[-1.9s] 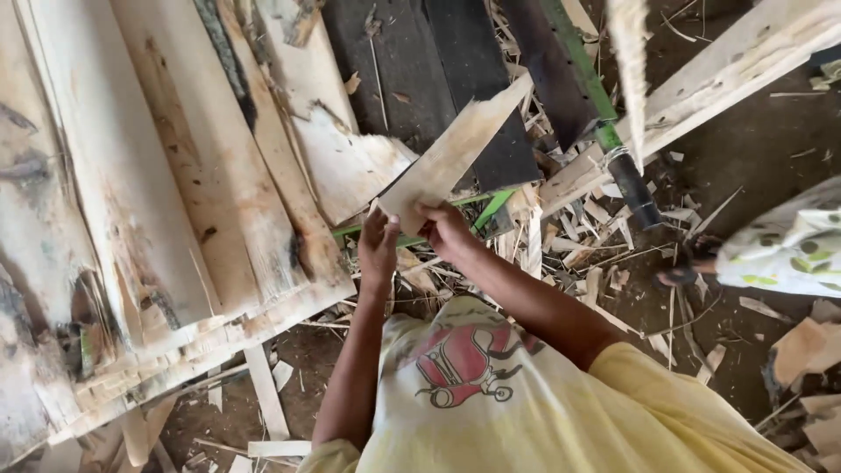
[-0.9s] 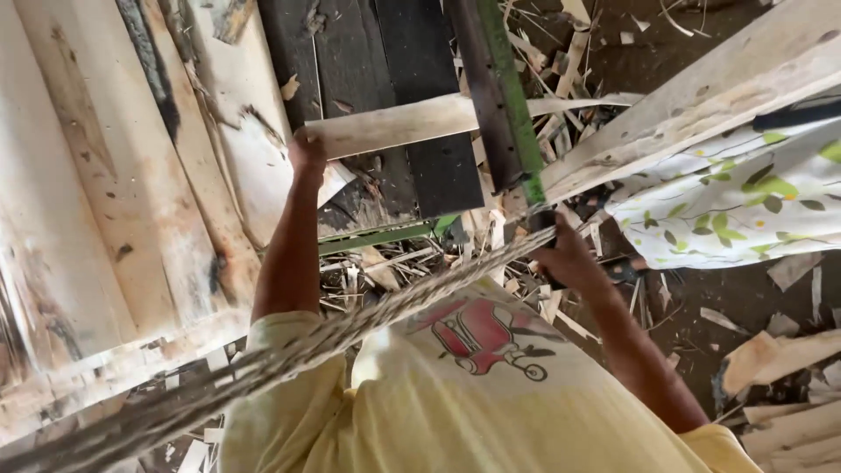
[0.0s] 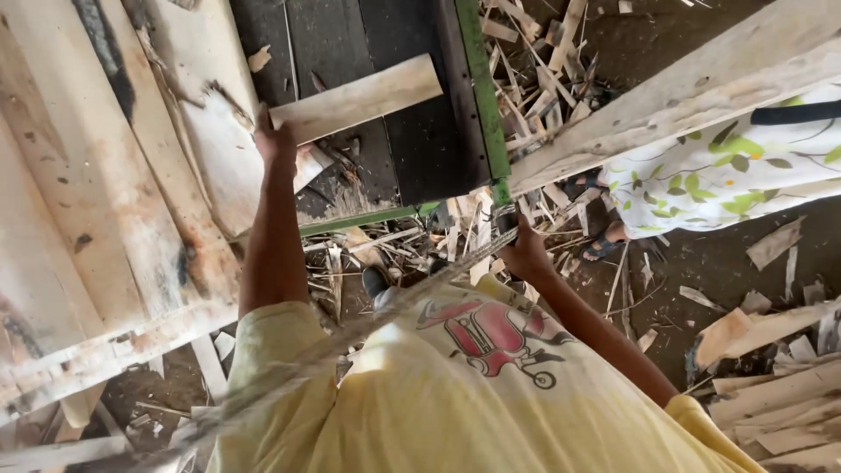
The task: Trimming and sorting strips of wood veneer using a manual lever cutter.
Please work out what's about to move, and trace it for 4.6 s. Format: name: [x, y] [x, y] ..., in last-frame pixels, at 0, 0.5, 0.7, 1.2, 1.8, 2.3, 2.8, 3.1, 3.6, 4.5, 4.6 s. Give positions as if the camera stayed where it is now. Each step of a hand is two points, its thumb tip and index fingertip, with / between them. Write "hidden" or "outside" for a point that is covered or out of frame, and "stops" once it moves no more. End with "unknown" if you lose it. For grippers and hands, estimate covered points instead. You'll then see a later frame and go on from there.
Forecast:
short pale veneer strip: [357, 100] [350, 130] [343, 120] [413, 94] [424, 98] [424, 105] [411, 100] [399, 107] [395, 122] [392, 138] [399, 138]
green cutter lever with blade and black handle: [481, 99] [493, 106] [496, 104] [504, 109] [489, 117] [495, 116] [475, 117] [473, 115] [494, 118] [478, 111] [483, 114]
left hand: [286, 126]/[267, 106] [323, 183]/[300, 171] [310, 184]/[310, 193] [420, 157]/[400, 143] [429, 151]/[407, 123] [428, 148]/[406, 119] [429, 153]/[413, 136] [413, 172]/[404, 158] [402, 185]/[384, 167] stops
right hand: [497, 246]/[510, 216] [504, 257]/[510, 231] [507, 264]/[514, 236] [514, 258]/[520, 227] [511, 260]/[515, 226] [516, 254]/[523, 227] [495, 259]/[502, 238] [492, 259]/[502, 235] [501, 256]/[512, 232] [496, 260]/[509, 212] [496, 259]/[515, 211]

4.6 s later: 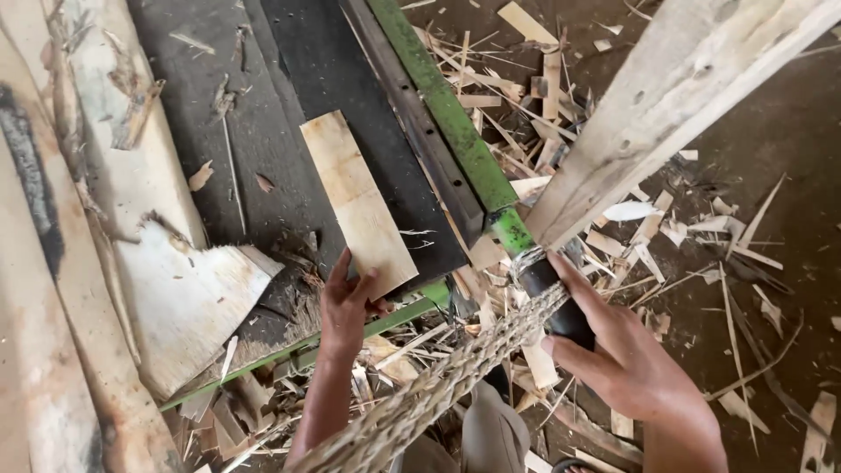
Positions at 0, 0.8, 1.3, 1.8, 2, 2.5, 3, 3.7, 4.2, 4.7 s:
short pale veneer strip: [357, 202] [336, 214] [343, 216] [367, 181] [374, 178] [382, 183] [325, 187] [371, 242] [394, 236] [161, 392]
green cutter lever with blade and black handle: [447, 121] [418, 118] [422, 122] [422, 130] [426, 134] [427, 37] [403, 18] [440, 54] [418, 58] [418, 58]
left hand: [372, 271]/[343, 249] [369, 282]/[332, 257] [373, 276]/[343, 250] [395, 241]/[361, 216] [398, 237]/[365, 211] [387, 247]/[365, 232] [262, 327]/[252, 315] [274, 321]/[228, 335] [297, 356]/[300, 347] outside
right hand: [542, 341]/[547, 251] [555, 353]/[538, 283] [593, 370]/[546, 322] [562, 366]/[537, 324] [571, 376]/[544, 331] [617, 335]/[601, 302] [575, 283]/[547, 279] [608, 400]/[569, 299] [616, 316]/[567, 306] [370, 402]/[360, 390]

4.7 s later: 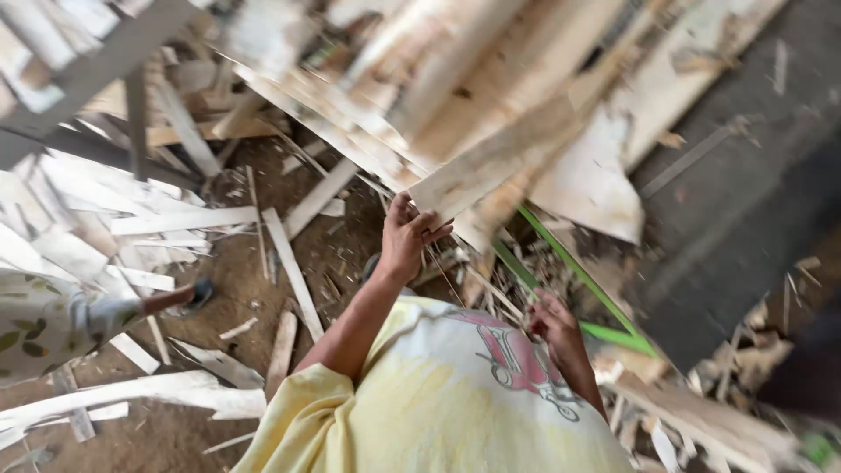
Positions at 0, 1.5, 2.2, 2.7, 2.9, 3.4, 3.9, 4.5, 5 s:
short pale veneer strip: [497, 158] hidden outside stops
left hand: [430, 213]/[425, 193] [310, 67]/[287, 50] [298, 58]/[300, 59] [363, 88]/[368, 36] [365, 78]/[360, 29] [381, 96]/[372, 81] [377, 112]/[381, 110] [353, 59]/[357, 21] [332, 34]/[347, 2]
right hand: [539, 305]/[532, 292] [439, 164]/[463, 141] [340, 87]/[384, 70] [387, 57]/[391, 70] [418, 94]/[423, 95] [446, 93]/[450, 107] [450, 144]/[457, 147] [450, 140]/[462, 150] [441, 140]/[456, 152]

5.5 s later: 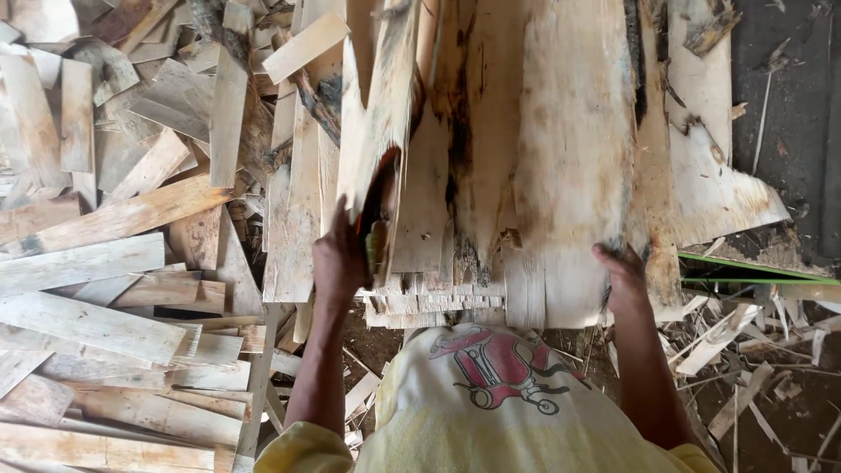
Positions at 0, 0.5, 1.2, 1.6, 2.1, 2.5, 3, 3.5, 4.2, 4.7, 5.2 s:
long veneer sheet with dark stains: [576, 158] [554, 138] [554, 138] [554, 138] [554, 138] [554, 138] [554, 138] [554, 138] [554, 138] [562, 106] [664, 172]
wide ragged veneer sheet with a hole: [374, 131] [414, 124] [328, 148] [324, 168] [355, 142] [353, 148] [354, 144] [389, 156] [352, 182] [398, 135] [398, 135]
left hand: [366, 221]/[350, 201] [391, 222]/[381, 194] [311, 266]/[320, 246] [291, 300]/[290, 300] [406, 226]/[369, 218] [415, 212]/[416, 205] [484, 215]/[479, 209] [456, 232]/[441, 216] [446, 236]/[454, 234] [460, 255]/[444, 237] [581, 269]/[562, 256]
right hand: [593, 249]/[601, 245] [525, 218]/[539, 191] [309, 241]/[304, 186] [359, 250]/[360, 211] [432, 257]/[430, 206] [417, 256]/[424, 198] [481, 185]/[475, 175] [515, 201]/[516, 200] [504, 254]/[530, 212] [529, 229]/[534, 195] [663, 284]/[661, 268]

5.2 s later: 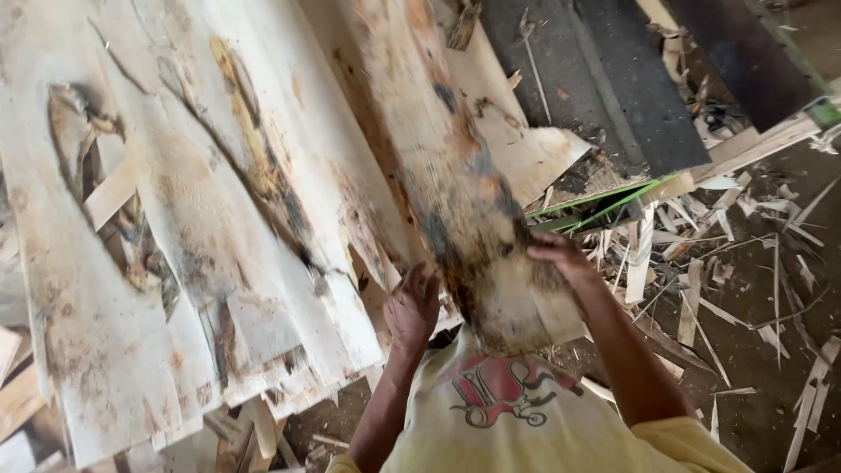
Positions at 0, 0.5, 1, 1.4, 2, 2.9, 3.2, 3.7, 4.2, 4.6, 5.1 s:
green cutter lever with blade and black handle: [762, 53] [762, 53] [762, 53] [762, 53] [762, 53] [815, 80] outside [781, 98] [833, 75] outside outside
long veneer sheet with dark stains: [453, 171] [523, 158] [601, 79] [659, 90] [748, 89] [696, 105] [680, 119] [682, 111] [711, 104] [680, 97] [715, 100]
left hand: [439, 277]/[423, 269] [510, 269]/[488, 252] [560, 203]/[552, 182] [585, 214]/[543, 189] [640, 243]/[628, 238] [619, 214]/[606, 218] [628, 214]/[609, 216] [617, 208]/[596, 206] [684, 196]/[643, 165] [666, 160]/[638, 133] [626, 149]/[628, 144]
right hand: [529, 252]/[524, 237] [577, 241]/[576, 221] [572, 277]/[573, 229] [627, 226]/[625, 215] [760, 228]/[740, 217] [840, 230]/[837, 190] outside [781, 251]/[784, 221] [826, 234]/[820, 217] [833, 233]/[826, 219] [830, 240]/[824, 227]

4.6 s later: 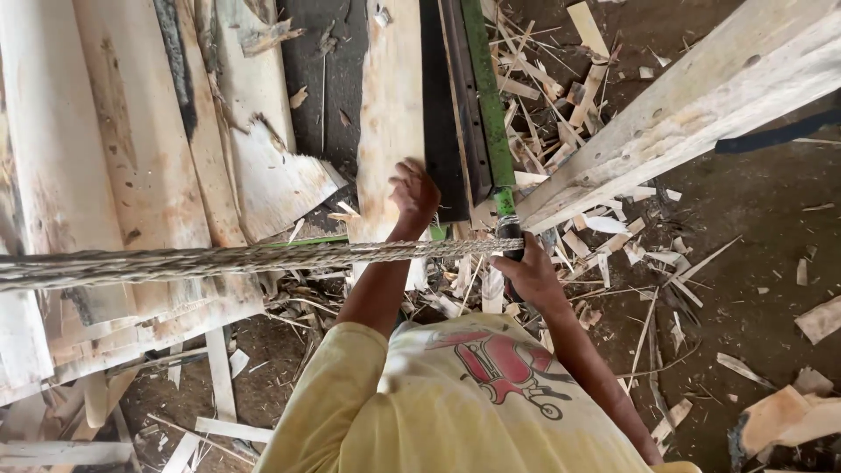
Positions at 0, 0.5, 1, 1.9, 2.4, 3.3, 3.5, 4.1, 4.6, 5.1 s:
long veneer sheet with dark stains: [392, 131] [411, 133] [410, 168] [418, 165] [421, 168] [420, 149] [386, 175] [347, 235] [234, 325] [129, 411]
left hand: [432, 184]/[404, 160] [381, 178]/[383, 173] [394, 217]/[391, 206] [407, 229]/[395, 232] [398, 220]/[392, 224] [415, 173]/[407, 164] [368, 182]/[372, 177] [335, 246]/[334, 247] [215, 361]/[215, 359] outside/[63, 469]
right hand: [493, 258]/[506, 243] [494, 264]/[506, 250] [486, 260]/[495, 245] [490, 254]/[497, 248] [500, 281]/[489, 272] [483, 300]/[478, 282] [497, 283]/[494, 264] [463, 307]/[453, 287] [391, 322]/[387, 305] [258, 350]/[252, 330]

